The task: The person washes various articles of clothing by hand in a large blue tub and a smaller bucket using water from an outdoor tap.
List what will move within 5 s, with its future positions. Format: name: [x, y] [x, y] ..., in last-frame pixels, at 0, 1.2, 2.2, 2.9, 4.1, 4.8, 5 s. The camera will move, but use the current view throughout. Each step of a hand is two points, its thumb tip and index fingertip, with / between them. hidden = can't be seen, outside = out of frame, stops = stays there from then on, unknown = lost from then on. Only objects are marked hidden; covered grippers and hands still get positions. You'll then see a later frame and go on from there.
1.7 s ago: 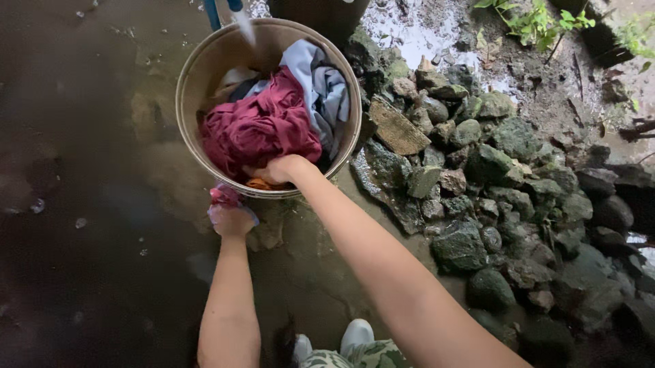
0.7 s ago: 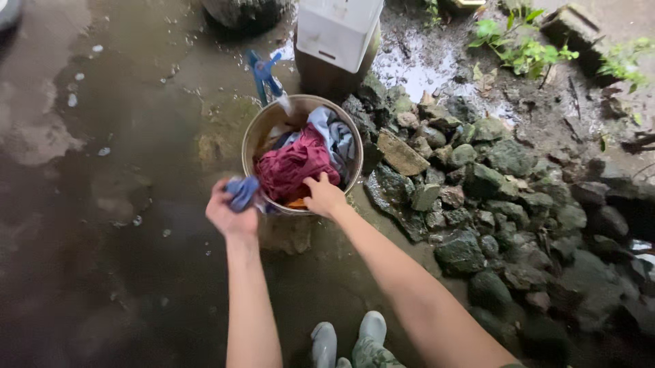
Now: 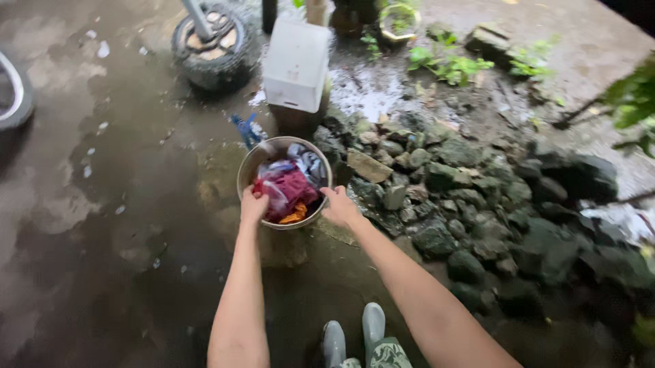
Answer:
bright orange cloth: hidden outside outside outside outside [446, 211] [356, 215]
left hand: [266, 190]/[256, 184] outside outside outside outside [441, 216]/[434, 211] [350, 220]/[348, 209]
right hand: [325, 211]/[324, 190] outside outside outside outside [476, 210]/[462, 211] [399, 203]/[393, 201]

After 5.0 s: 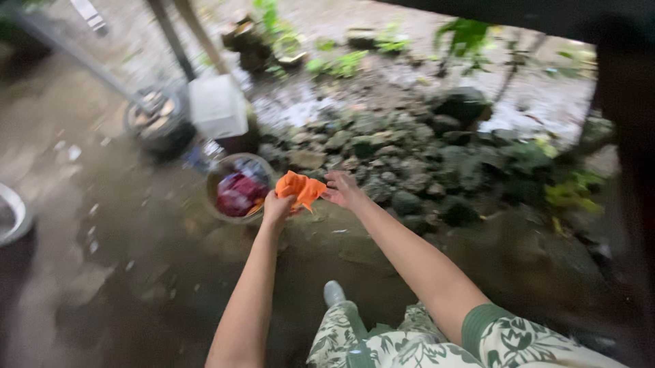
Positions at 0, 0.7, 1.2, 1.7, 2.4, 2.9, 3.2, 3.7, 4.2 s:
bright orange cloth: [300, 190] [238, 201] [238, 201] hidden hidden hidden hidden hidden hidden
left hand: [295, 195]/[294, 189] [285, 214]/[281, 212] [364, 208]/[366, 202] [550, 279]/[559, 282] outside outside outside outside outside
right hand: [328, 172]/[327, 174] [322, 207]/[324, 202] [390, 203]/[386, 202] [584, 282]/[580, 277] outside outside outside outside outside

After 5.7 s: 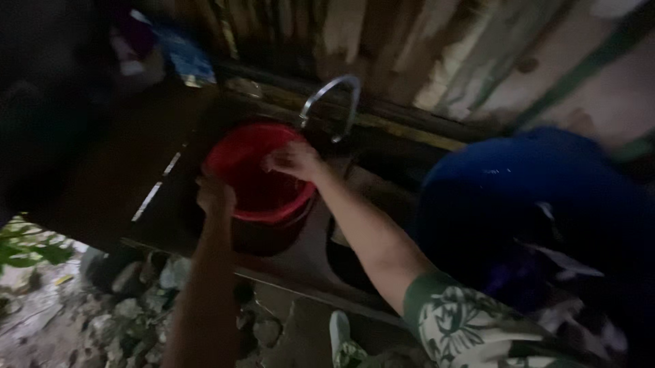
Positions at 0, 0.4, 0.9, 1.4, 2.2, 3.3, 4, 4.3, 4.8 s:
red plastic bucket: [260, 176] [266, 174] [265, 191] [278, 184] [264, 174] [279, 173] [254, 168] [245, 171] [275, 189]
left hand: [228, 188]/[203, 177] [253, 194]/[238, 184] [304, 220]/[298, 214] [284, 218]/[280, 206] [281, 211]/[278, 209] [247, 183]/[230, 166] [313, 165]/[295, 149] [297, 186]/[291, 184] [265, 179]/[268, 169]
right hand: [286, 143]/[272, 153] [278, 220]/[269, 214] [306, 228]/[309, 195] [310, 221]/[306, 213] [298, 149]/[300, 147] [285, 208]/[298, 208] [286, 194]/[294, 189] [309, 190]/[311, 162] [282, 190]/[282, 175]

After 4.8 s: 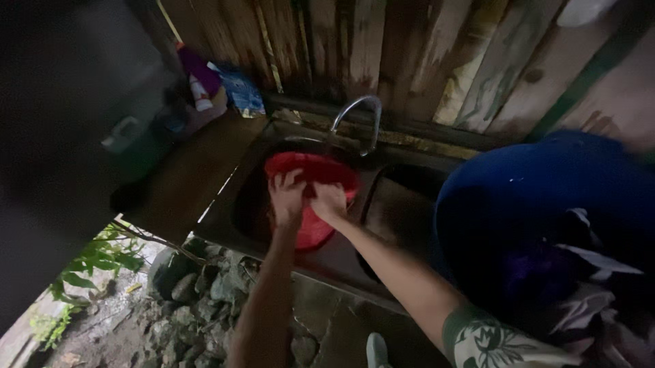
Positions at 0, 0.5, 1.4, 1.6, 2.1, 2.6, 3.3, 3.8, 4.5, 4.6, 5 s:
red plastic bucket: [310, 196] [305, 226] [392, 348] [438, 341] [454, 338] [312, 256] [301, 221] [328, 233] [357, 261] stops
left hand: [300, 189]/[303, 180] [317, 178]/[300, 155] [386, 251]/[381, 224] [429, 261]/[424, 232] [441, 266]/[437, 239] [302, 222]/[289, 206] [306, 233]/[313, 239] [322, 254]/[319, 245] [296, 325]/[281, 310] [283, 360]/[268, 343] outside
right hand: [316, 198]/[316, 185] [326, 186]/[333, 172] [385, 246]/[377, 230] [409, 247]/[406, 234] [418, 250]/[411, 230] [318, 229]/[312, 205] [317, 249]/[314, 221] [323, 273]/[324, 242] [324, 308]/[305, 280] [309, 331]/[287, 305] outside

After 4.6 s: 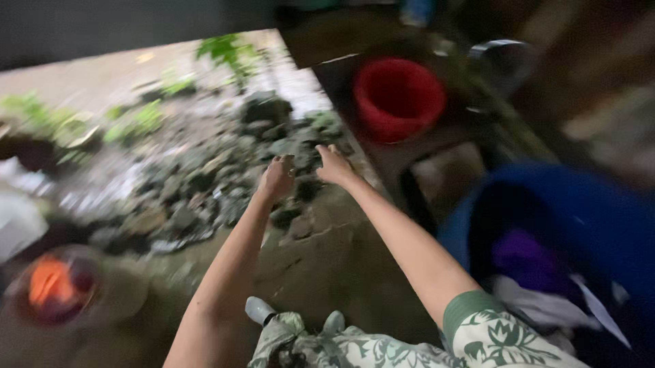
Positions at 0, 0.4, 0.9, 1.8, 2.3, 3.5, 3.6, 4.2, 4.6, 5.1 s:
bright orange cloth: [50, 281] [50, 281] [50, 281] [50, 281] [19, 278] [40, 277] [35, 277] outside [25, 275] [66, 277]
maroon garment: [63, 305] [63, 305] [63, 305] [63, 305] [68, 315] [55, 314] [54, 314] [78, 287] [78, 287] [89, 311]
left hand: [290, 174]/[289, 157] [190, 241]/[186, 223] [101, 360]/[88, 345] [139, 325]/[122, 316] [136, 300]/[102, 298] [109, 290]/[98, 289] [102, 288]/[95, 289] [60, 295]/[50, 292] [88, 284]/[84, 288] [129, 309]/[126, 301]
right hand: [319, 171]/[319, 146] [234, 207]/[220, 185] [179, 251]/[155, 240] [155, 279]/[125, 275] [118, 289]/[91, 293] [108, 289]/[91, 281] [104, 291]/[90, 278] [53, 288]/[61, 285] [95, 278]/[105, 273] [151, 297]/[126, 292]

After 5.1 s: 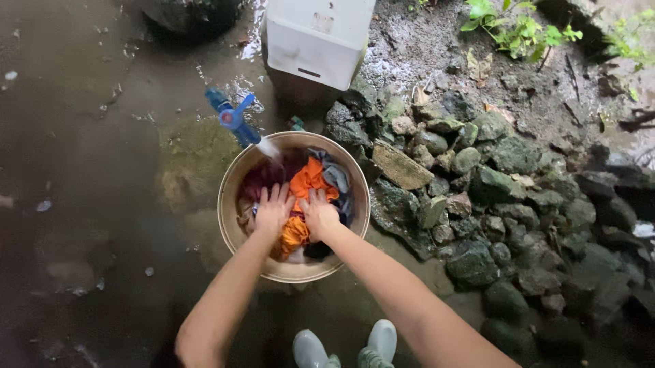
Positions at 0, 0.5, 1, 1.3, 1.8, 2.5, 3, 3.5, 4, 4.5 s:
bright orange cloth: [311, 181] [309, 183] [304, 184] [316, 194] [309, 198] [269, 211] stops
light blue-gray garment: [336, 179] [336, 179] [336, 179] [336, 179] [326, 184] [305, 196] [336, 245] [348, 251] [317, 251] [418, 280]
maroon garment: [268, 180] [263, 185] [256, 178] [264, 187] [258, 188] [265, 213] stops
left hand: [287, 208]/[291, 195] [290, 201]/[294, 189] [301, 200]/[289, 176] [319, 213]/[305, 181] [307, 204]/[302, 176] [301, 260]/[287, 207] [309, 235]/[289, 199] [308, 297]/[308, 239] [295, 216]/[298, 206] [449, 278]/[427, 261]
right hand: [315, 240]/[306, 204] [308, 222]/[306, 202] [314, 185]/[318, 161] [326, 222]/[328, 207] [311, 213]/[322, 198] [305, 227]/[314, 225] [411, 227]/[412, 215] [379, 227]/[373, 192] [350, 236]/[332, 233] [453, 255]/[422, 237]

